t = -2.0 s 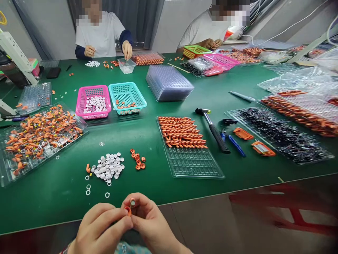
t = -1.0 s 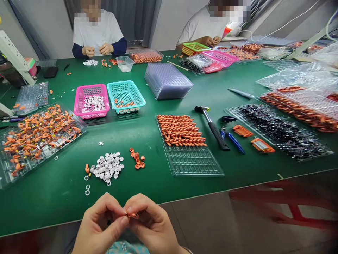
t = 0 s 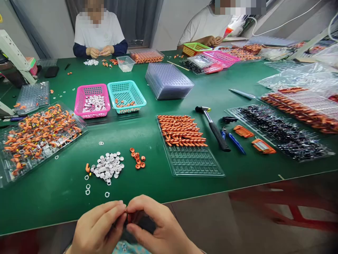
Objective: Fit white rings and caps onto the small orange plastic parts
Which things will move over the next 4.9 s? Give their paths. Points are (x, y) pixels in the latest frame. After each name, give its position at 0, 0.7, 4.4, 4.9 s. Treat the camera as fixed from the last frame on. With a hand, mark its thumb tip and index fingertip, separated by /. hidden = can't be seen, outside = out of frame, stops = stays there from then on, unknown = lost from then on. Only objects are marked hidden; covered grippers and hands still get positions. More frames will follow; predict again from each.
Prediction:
orange earbud-shaped plastic part: (129, 217) (128, 214) hidden (206, 144)

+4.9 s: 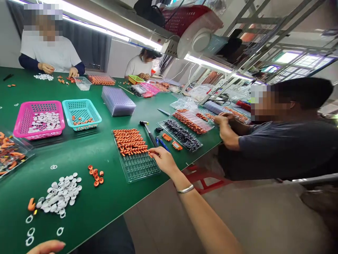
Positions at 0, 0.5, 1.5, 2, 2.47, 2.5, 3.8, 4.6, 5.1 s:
orange earbud-shaped plastic part: (150, 155) (150, 158) (147, 161) stops
orange earbud-shaped part with yellow tab: (31, 205) (31, 205) (30, 211) (29, 214) (6, 223) (2, 225) outside outside (97, 239)
small white ring: outside outside outside outside outside outside outside outside (86, 242)
right hand: (150, 151)/(149, 151) (149, 151)/(148, 154) (77, 224)/(67, 229) (82, 226)/(72, 230) outside outside outside outside (89, 238)/(88, 247)

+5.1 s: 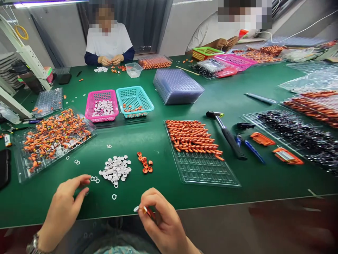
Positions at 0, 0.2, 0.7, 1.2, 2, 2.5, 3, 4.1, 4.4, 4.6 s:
orange earbud-shaped part with yellow tab: (148, 212) (147, 206) (144, 203) (139, 205) (138, 205) (133, 211) (139, 214) (136, 211) stops
small white ring: (136, 209) (136, 204) (135, 203) (130, 204) (129, 203) (123, 210) (128, 214) hidden hidden hidden
white round cap: hidden hidden hidden (104, 175) (103, 178) (117, 194) (120, 205) (124, 211) stops
left hand: (91, 188)/(94, 185) (106, 178)/(109, 177) (110, 178)/(112, 177) (108, 174)/(109, 174) (106, 182)/(108, 177) (114, 196)/(120, 194) (121, 209)/(122, 205) (122, 214)/(126, 214) stops
right hand: (140, 208)/(140, 214) (139, 203)/(139, 208) (138, 202)/(138, 208) (134, 203)/(134, 209) (132, 204)/(133, 210) (127, 211)/(126, 215) (132, 215)/(132, 220) (130, 211)/(132, 218) stops

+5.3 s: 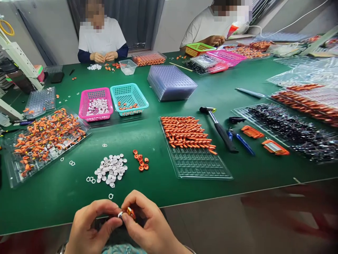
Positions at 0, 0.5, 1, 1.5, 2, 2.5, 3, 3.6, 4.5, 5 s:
orange earbud-shaped part with yellow tab: (130, 212) (137, 209) (160, 200) (181, 188) (173, 186) (158, 194) (148, 206) (145, 207) (143, 210) (144, 211)
white round cap: (120, 214) (127, 211) (153, 200) (171, 186) (163, 185) (148, 191) (137, 205) (133, 204) hidden hidden
orange round cap: hidden hidden hidden hidden (146, 160) (143, 177) (132, 200) (131, 205) (132, 210) (136, 218)
left hand: (117, 218)/(119, 212) (127, 214)/(121, 208) (149, 200)/(145, 194) (148, 157)/(148, 165) (143, 158)/(146, 165) (140, 179)/(148, 177) (132, 206)/(134, 197) (133, 211)/(135, 204) (131, 213)/(136, 210) (134, 221)/(141, 213)
right hand: (123, 215)/(125, 217) (129, 211)/(131, 213) (157, 198)/(155, 205) (176, 185)/(174, 192) (169, 183)/(166, 188) (154, 193)/(151, 194) (143, 205)/(141, 210) (138, 206)/(140, 211) (137, 211)/(140, 216) (138, 220)/(140, 222)

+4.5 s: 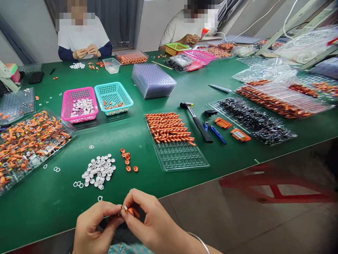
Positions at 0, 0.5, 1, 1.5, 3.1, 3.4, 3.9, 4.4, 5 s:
orange earbud-shaped part with yellow tab: (131, 211) (131, 212) (127, 209) (128, 211) (128, 240) (129, 243) (129, 242) (128, 240) (128, 230)
orange round cap: (120, 212) (124, 221) (118, 214) (119, 219) (126, 221) (126, 224) (125, 224) (124, 219) hidden
left hand: (119, 216)/(123, 213) (122, 224)/(128, 215) (122, 217)/(122, 213) (120, 221)/(123, 214) (114, 225)/(124, 222) (116, 231)/(123, 227) unknown
right hand: (125, 213)/(128, 218) (125, 223)/(128, 223) (119, 215)/(123, 215) (119, 222)/(121, 218) (131, 227)/(127, 218) (131, 229)/(128, 221) (129, 228)/(125, 220) (129, 222)/(124, 217) (127, 235)/(125, 219)

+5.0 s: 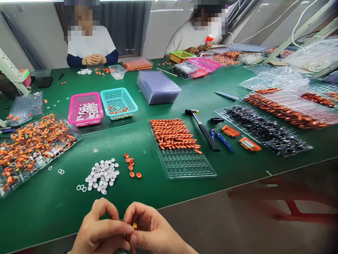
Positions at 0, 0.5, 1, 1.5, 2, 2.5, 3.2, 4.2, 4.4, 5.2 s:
orange earbud-shaped part with yellow tab: (132, 238) (130, 229) (127, 220) (125, 215) (128, 209) (131, 215) (133, 220) (132, 225) (131, 222) (130, 218)
orange round cap: hidden hidden (118, 217) (122, 215) (122, 216) (123, 218) (127, 219) (127, 216) stops
left hand: (126, 237)/(133, 229) (132, 250)/outside (118, 219)/(122, 215) (122, 218)/(131, 209) (123, 219)/(130, 223) (122, 224)/(124, 227) (127, 222)/(124, 227) (122, 221)/(129, 217) (120, 221)/(128, 217) (118, 222)/(127, 216)
right hand: (131, 244)/(129, 227) outside/(138, 252) (128, 238)/(123, 216) (121, 222)/(120, 214) (121, 234)/(122, 213) (123, 224)/(128, 217) (124, 223)/(125, 218) (130, 239)/(126, 218) (130, 231)/(127, 222) (129, 225)/(130, 217)

